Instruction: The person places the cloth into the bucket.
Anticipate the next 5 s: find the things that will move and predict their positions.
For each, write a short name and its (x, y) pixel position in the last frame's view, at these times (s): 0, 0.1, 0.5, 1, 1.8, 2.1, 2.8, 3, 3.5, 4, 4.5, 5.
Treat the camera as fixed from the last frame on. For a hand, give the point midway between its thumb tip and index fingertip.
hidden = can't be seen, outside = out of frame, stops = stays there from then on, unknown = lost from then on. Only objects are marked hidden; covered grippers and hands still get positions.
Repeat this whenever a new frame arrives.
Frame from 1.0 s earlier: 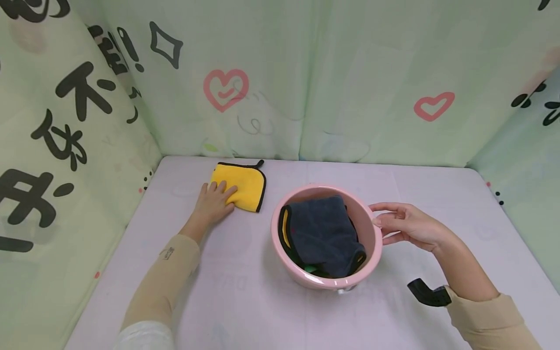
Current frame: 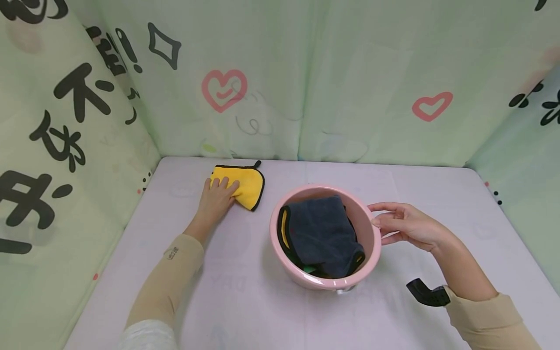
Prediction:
yellow cloth with black trim: (239, 186) (239, 186) (243, 180) (255, 168) (293, 163) (309, 174) (330, 218) (333, 231) (338, 233) (340, 233) (338, 234) (336, 237)
left hand: (245, 190) (245, 189) (244, 177) (253, 166) (283, 159) (295, 170) (311, 209) (316, 218) (327, 224) (333, 232) (336, 238) (336, 241)

